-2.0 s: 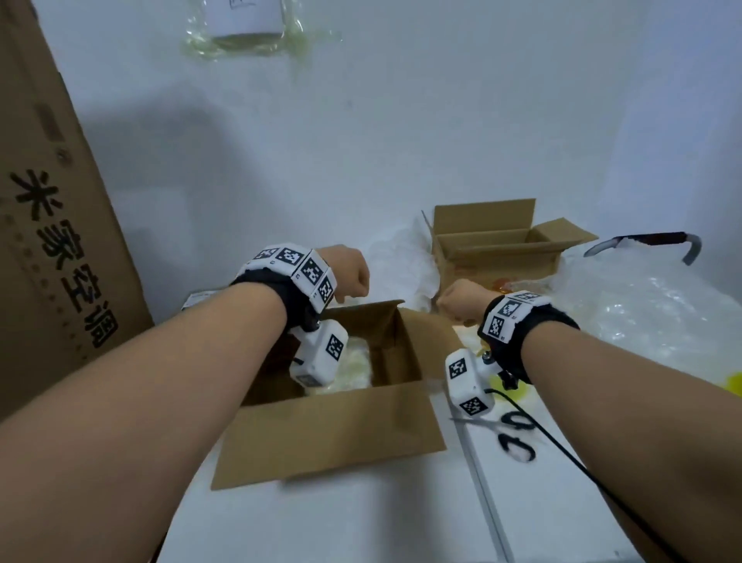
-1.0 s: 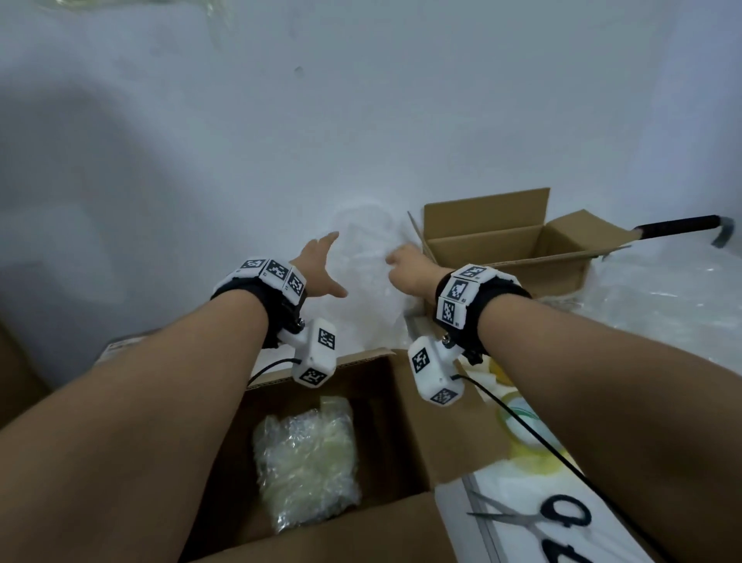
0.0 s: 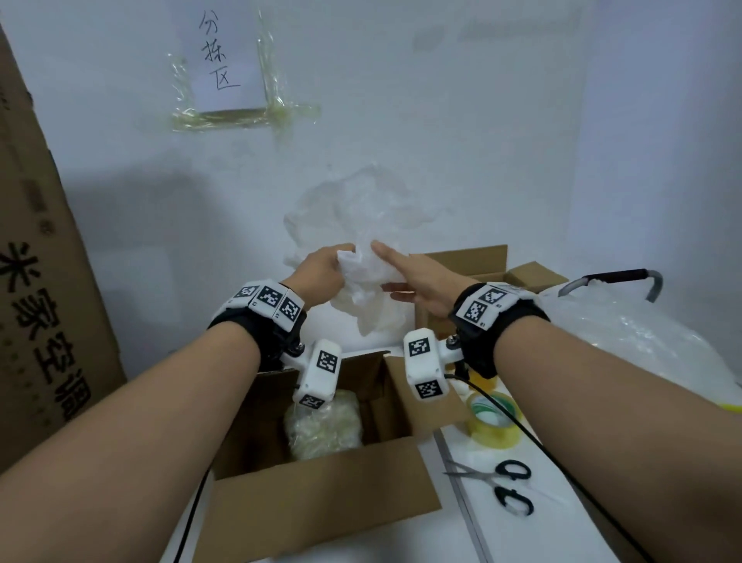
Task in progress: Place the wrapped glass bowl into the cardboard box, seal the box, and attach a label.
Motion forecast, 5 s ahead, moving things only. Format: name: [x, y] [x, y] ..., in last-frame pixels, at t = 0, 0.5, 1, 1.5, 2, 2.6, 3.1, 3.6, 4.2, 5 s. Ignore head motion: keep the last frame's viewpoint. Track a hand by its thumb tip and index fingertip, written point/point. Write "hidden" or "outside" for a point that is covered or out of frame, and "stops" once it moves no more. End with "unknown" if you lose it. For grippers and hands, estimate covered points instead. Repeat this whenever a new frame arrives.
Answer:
white foam packing sheet: [359, 241] [381, 287] [389, 320] [343, 367] [304, 397] [311, 403] [303, 404] [312, 399] [328, 414] [322, 413]
left hand: [340, 276]/[358, 275] [286, 291]/[312, 262] [311, 356]/[328, 331] [250, 363]/[266, 350] [281, 458]/[271, 448] [303, 509]/[276, 478] [303, 501]/[278, 468] [302, 477]/[292, 453] [300, 515]/[317, 412] [294, 516]/[317, 425]
right hand: [368, 240]/[373, 263] [445, 273]/[457, 272] [463, 296]/[482, 270] [413, 339]/[393, 330] [356, 405]/[366, 398] [354, 439]/[367, 437] [338, 434]/[361, 421] [342, 433]/[368, 426] [343, 502]/[351, 425] [345, 485]/[351, 419]

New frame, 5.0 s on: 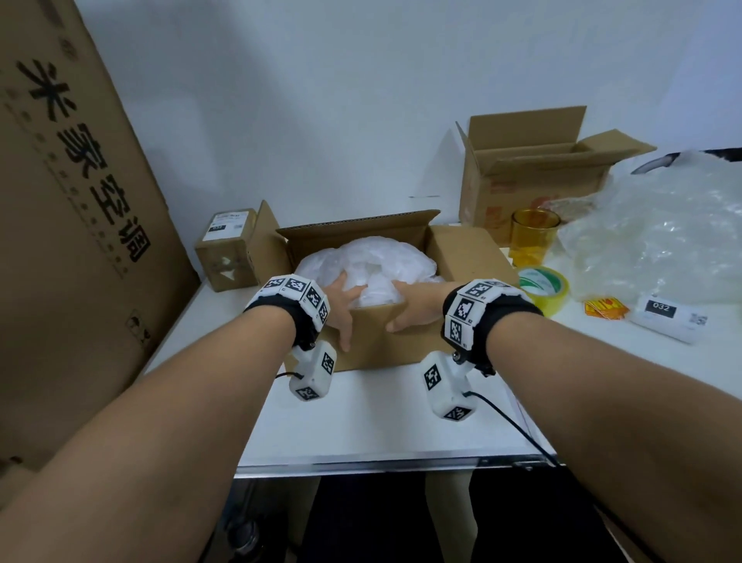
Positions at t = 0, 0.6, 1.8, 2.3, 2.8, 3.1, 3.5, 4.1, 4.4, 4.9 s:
white foam packing sheet: [369, 268] [351, 265] [344, 257] [347, 253] [364, 256] [372, 258] [376, 262] [345, 265] [347, 282] [347, 282]
left hand: [345, 350]/[362, 281] [344, 350]/[366, 281] [342, 350]/[368, 289] [336, 353]/[369, 294] [339, 351]/[370, 292] [340, 350]/[368, 291] [339, 349]/[367, 289] [341, 349]/[372, 280] [349, 271]/[354, 250] [309, 254]/[298, 236]
right hand: [391, 329]/[397, 277] [384, 269]/[387, 248] [390, 205]/[389, 185] unknown

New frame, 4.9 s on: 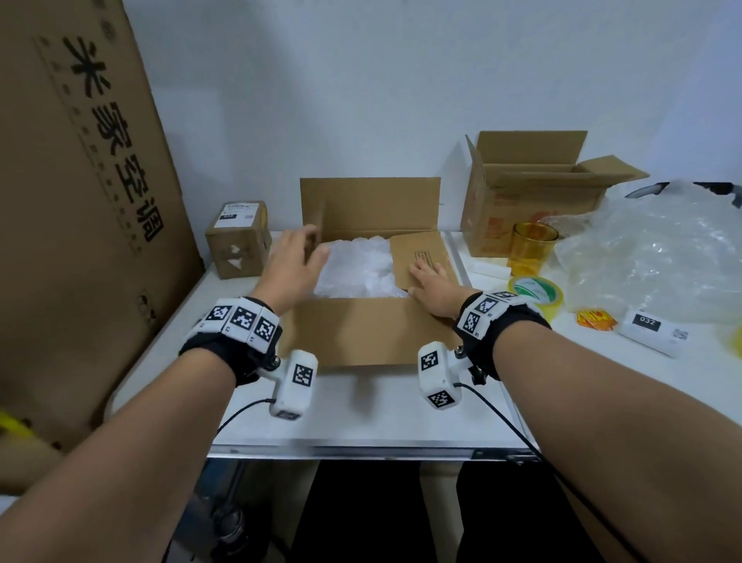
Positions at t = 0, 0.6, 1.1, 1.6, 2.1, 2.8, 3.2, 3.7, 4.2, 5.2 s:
medium brown cardboard box: [368, 293] [371, 295] [371, 296] [373, 292] [370, 291] [374, 283] [376, 269] [378, 270] [378, 270] [383, 283]
left hand: [327, 245]/[316, 227] [328, 303]/[340, 287] [304, 305]/[317, 292] [282, 336]/[307, 294] [293, 276]/[289, 274] [358, 305]/[363, 273] [353, 285]/[366, 258] [349, 284]/[365, 259] [348, 282]/[364, 256] [345, 263]/[338, 248]
right hand: [411, 289]/[410, 266] [419, 292]/[423, 274] [452, 285]/[438, 280] [460, 310]/[448, 288] [443, 270]/[457, 273] [444, 288]/[441, 280] [419, 205]/[419, 180] [413, 200]/[421, 182] [398, 224]/[405, 227] [404, 265]/[411, 249]

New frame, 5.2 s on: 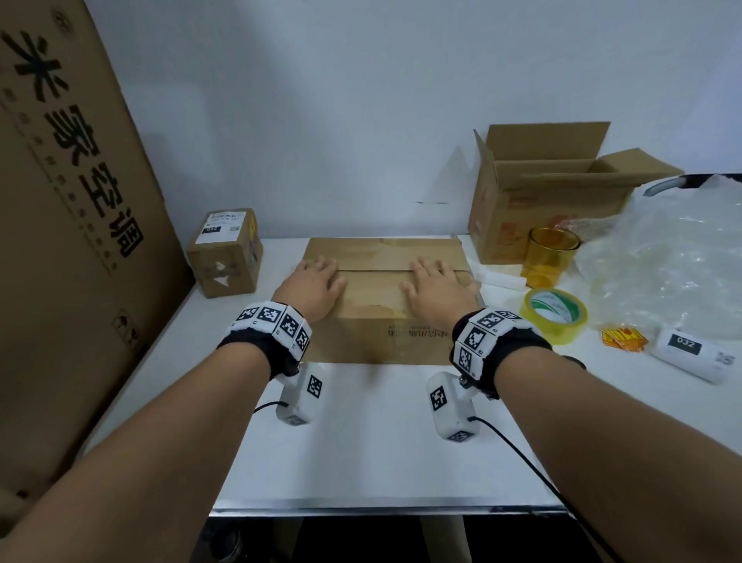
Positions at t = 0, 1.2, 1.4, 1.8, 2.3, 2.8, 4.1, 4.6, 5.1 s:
medium brown cardboard box: [383, 300] [407, 308] stops
yellow tape roll with green core: [553, 315] [553, 315] [553, 315] [553, 315] [556, 312] [546, 243] [387, 250] [384, 256] [386, 257]
left hand: [341, 278]/[334, 260] [364, 282]/[360, 269] [364, 281]/[361, 264] [396, 281]/[401, 267] [395, 281]/[400, 265] [395, 281]/[400, 265] [338, 273]/[340, 265] [340, 274]/[341, 267] [346, 228]/[352, 243]
right hand: [406, 281]/[413, 260] [449, 281]/[445, 265] [447, 284]/[444, 266] [488, 270]/[482, 253] [535, 325]/[528, 316] [555, 208]/[542, 206] [369, 217]/[357, 229] [352, 233]/[351, 244] [354, 231]/[347, 242]

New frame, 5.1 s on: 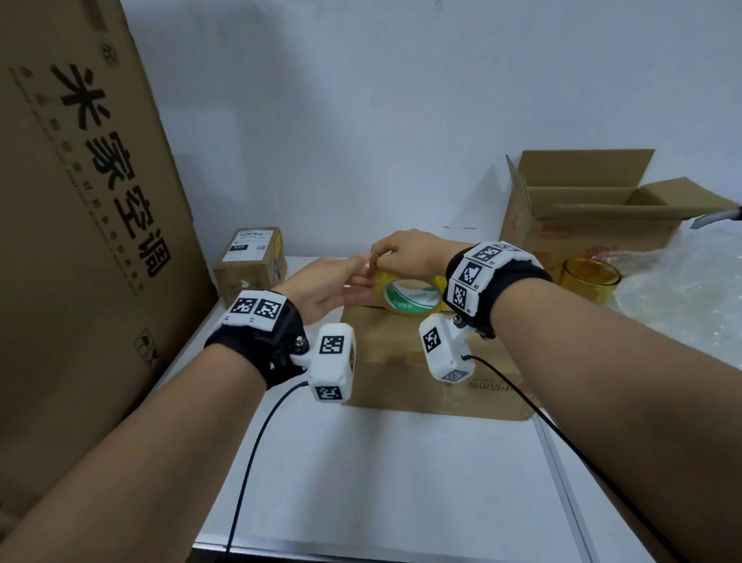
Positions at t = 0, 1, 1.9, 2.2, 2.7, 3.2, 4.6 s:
yellow tape roll with green core: [412, 290] [405, 289] [428, 289] [418, 287] [397, 288] [376, 291] [365, 295]
left hand: [371, 256]/[376, 272] [369, 287]/[381, 278] [352, 299]/[361, 293] [347, 267]/[345, 282] [335, 285]/[326, 294] [301, 291]/[292, 301] [334, 346]/[335, 348]
right hand: [379, 260]/[371, 271] [361, 263]/[364, 268] [407, 239]/[417, 259] [385, 255]/[410, 271] [375, 255]/[388, 267] [360, 263]/[372, 264] [354, 266]/[361, 269]

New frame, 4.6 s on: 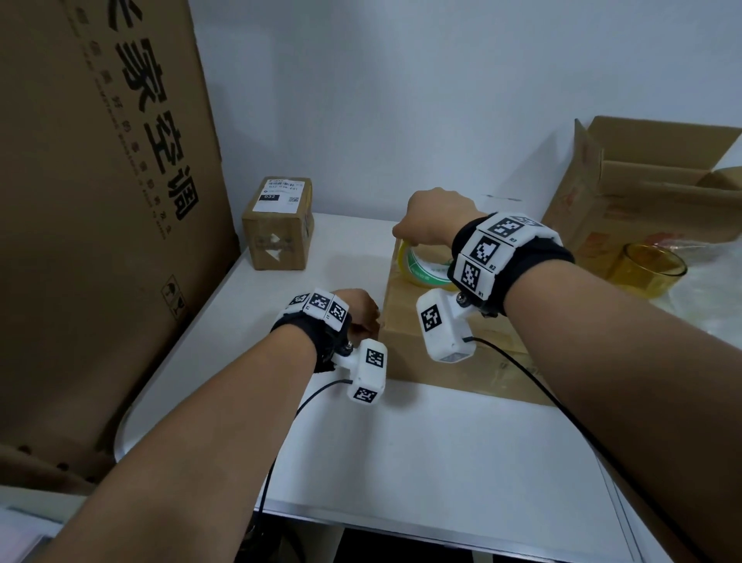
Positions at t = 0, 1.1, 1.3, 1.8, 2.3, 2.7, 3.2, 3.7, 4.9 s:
medium brown cardboard box: [464, 327] [464, 327] [474, 323] [466, 303] [471, 308] [479, 299] [439, 296] [435, 298] [451, 286]
yellow tape roll with green core: [427, 261] [432, 254] [432, 242] [452, 211] [454, 208] [452, 211] [425, 199] [427, 199] [435, 197]
left hand: [372, 312]/[376, 315] [413, 305]/[413, 308] [401, 293]/[399, 297] [397, 239]/[404, 233] [461, 256]/[435, 214] [481, 272]/[446, 229] [405, 256]/[409, 215] [404, 251]/[411, 214] [460, 340]/[465, 281]
right hand: [409, 228]/[417, 232] [398, 207]/[409, 213] [410, 215]/[419, 211] [457, 214]/[468, 208] [466, 216]/[474, 213] [565, 270]/[583, 269] [492, 284]/[517, 291] [464, 288]/[459, 264] [446, 215]/[437, 201]

